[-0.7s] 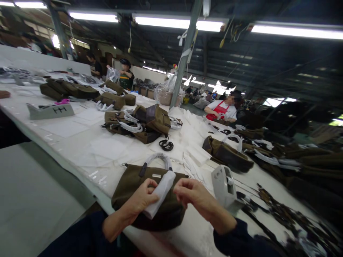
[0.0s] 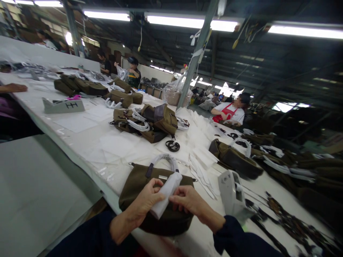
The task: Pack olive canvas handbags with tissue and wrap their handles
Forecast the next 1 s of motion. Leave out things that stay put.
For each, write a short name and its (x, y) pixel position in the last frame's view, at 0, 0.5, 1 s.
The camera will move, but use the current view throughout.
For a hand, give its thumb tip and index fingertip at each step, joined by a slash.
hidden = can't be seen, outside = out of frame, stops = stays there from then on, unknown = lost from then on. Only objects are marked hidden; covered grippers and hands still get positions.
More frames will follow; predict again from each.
right hand: (169, 198)/(175, 200) (174, 193)/(167, 188) (170, 199)/(166, 196)

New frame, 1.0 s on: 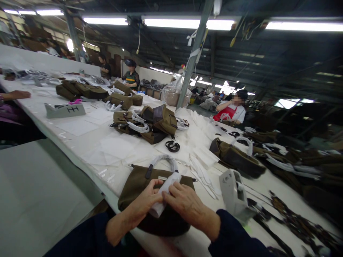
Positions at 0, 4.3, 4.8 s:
olive canvas handbag: (157, 198) (157, 198) (170, 188)
white tissue wrap: (165, 194) hidden (170, 187)

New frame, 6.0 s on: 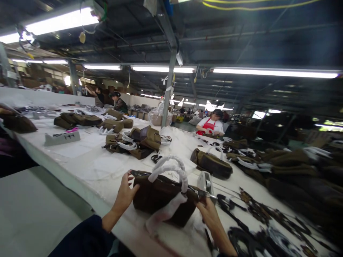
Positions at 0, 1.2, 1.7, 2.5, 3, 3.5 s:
olive canvas handbag: (164, 200) (172, 207) (167, 210) (170, 209) (169, 212) (170, 213)
white tissue wrap: (166, 212) (169, 230) (167, 231) (168, 233) (171, 236) (166, 238)
coiled dark shoulder strap: hidden hidden hidden (174, 183) (173, 186) (157, 179)
left hand: (139, 183)/(133, 172) (154, 224)/(157, 226) (154, 216)/(155, 217) (151, 215)/(155, 214) (153, 215)/(158, 217) (157, 217)/(161, 216)
right hand: (195, 200)/(195, 191) (184, 176)/(190, 179) unknown

